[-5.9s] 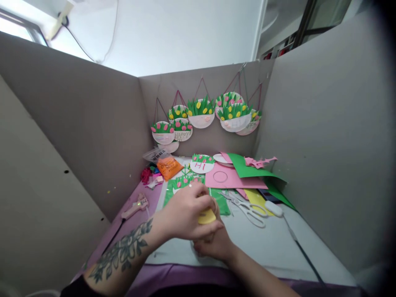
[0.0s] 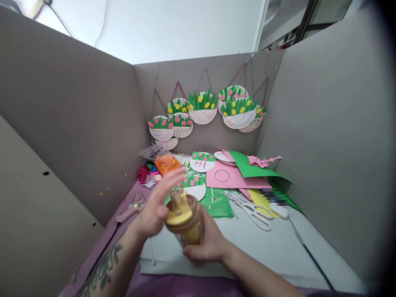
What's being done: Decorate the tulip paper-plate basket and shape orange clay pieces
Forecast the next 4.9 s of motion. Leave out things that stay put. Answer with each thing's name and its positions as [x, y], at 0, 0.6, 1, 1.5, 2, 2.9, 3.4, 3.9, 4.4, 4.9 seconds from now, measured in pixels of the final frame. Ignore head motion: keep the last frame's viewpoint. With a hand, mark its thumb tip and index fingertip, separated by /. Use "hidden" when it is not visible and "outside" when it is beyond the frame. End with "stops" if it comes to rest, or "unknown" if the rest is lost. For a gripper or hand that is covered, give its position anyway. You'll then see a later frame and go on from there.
paper-plate basket with pink tulips and blank front: [192, 187] [192, 187] [192, 187] [192, 187] [191, 187] [189, 188] [177, 171] stops
left hand: [167, 206]/[183, 180] [163, 185]/[161, 179] [165, 187]/[164, 178] [164, 185]/[164, 180] [189, 193]/[188, 189] [175, 187]/[173, 184] [169, 181]/[162, 178] [170, 184]/[165, 180] stops

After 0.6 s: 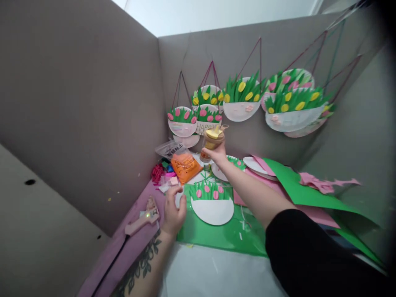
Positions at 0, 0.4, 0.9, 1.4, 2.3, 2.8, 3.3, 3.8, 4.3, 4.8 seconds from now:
paper-plate basket with pink tulips and blank front: [212, 203] [212, 203] [212, 203] [214, 201] [212, 200] [197, 176] [199, 177] [199, 177] [198, 178] [206, 184]
left hand: [183, 197]/[181, 189] [184, 199]/[185, 189] [184, 196]/[184, 189] [214, 210]/[212, 203] [195, 198]/[192, 192] [189, 190]/[180, 183] [189, 192]/[183, 187] [191, 192]/[183, 188] [190, 194]/[182, 191] [194, 198]/[188, 193]
right hand: [203, 148]/[217, 139] [202, 151]/[213, 146] [221, 161]/[223, 152] [260, 214]/[251, 204] [237, 224]/[228, 221] [225, 238]/[216, 224] [194, 248]/[194, 244] [240, 216]/[237, 196] [220, 231]/[224, 209] [228, 219]/[230, 225]

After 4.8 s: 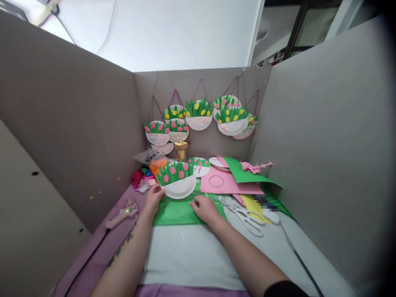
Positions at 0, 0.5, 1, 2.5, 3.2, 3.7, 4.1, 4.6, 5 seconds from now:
paper-plate basket with pink tulips and blank front: [178, 180] [186, 186] [186, 187] [186, 185] [188, 185] [188, 187] [199, 177] [189, 187] [186, 192]
left hand: [167, 190]/[162, 188] [172, 192]/[168, 189] [173, 194]/[169, 190] [173, 193]/[170, 192] [173, 193]/[171, 192] [173, 194]/[172, 193] [164, 187]/[164, 187] [166, 186]/[166, 189] [166, 189]/[166, 190]
right hand: [193, 203]/[195, 207] [202, 188]/[203, 191] [203, 190]/[205, 194] [201, 191]/[201, 182] [202, 189]/[202, 190] [205, 189]/[205, 192] [211, 185]/[214, 186] [205, 192]/[207, 192] [203, 195]/[203, 195]

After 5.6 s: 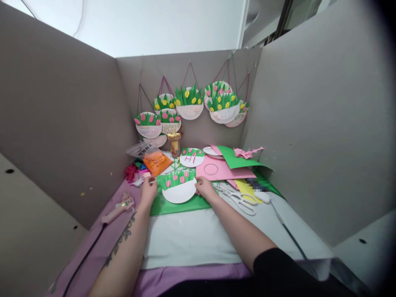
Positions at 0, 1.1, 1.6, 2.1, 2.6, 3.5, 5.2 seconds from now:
left hand: [156, 182]/[155, 177] [180, 199]/[178, 188] [180, 199]/[178, 189] [171, 185]/[169, 181] [163, 181]/[162, 180] [157, 183]/[155, 177] unknown
right hand: [196, 185]/[195, 179] [226, 165]/[229, 159] [229, 166]/[238, 153] [228, 164]/[233, 154] [215, 167]/[212, 166] [200, 185]/[196, 183] [188, 187]/[186, 186]

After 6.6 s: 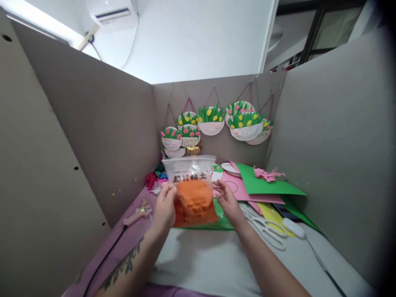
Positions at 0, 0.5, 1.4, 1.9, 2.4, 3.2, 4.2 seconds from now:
clear bag of orange clay: [192, 194] [202, 219] [194, 235] [192, 226] [193, 229] stops
left hand: [176, 190]/[176, 195] [183, 207]/[182, 212] [176, 213]/[183, 216] [188, 172]/[191, 182] [200, 187]/[197, 204] [196, 191]/[192, 200] [193, 191]/[189, 201]
right hand: [218, 194]/[218, 183] [222, 204]/[218, 191] [207, 229]/[210, 226] [202, 206]/[211, 212] [195, 198]/[207, 203] [191, 193]/[199, 203] [195, 200]/[195, 202]

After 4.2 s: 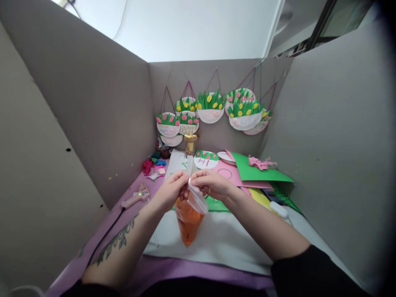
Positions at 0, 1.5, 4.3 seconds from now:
left hand: [191, 176]/[187, 185] [194, 174]/[189, 184] [189, 229]/[179, 181]

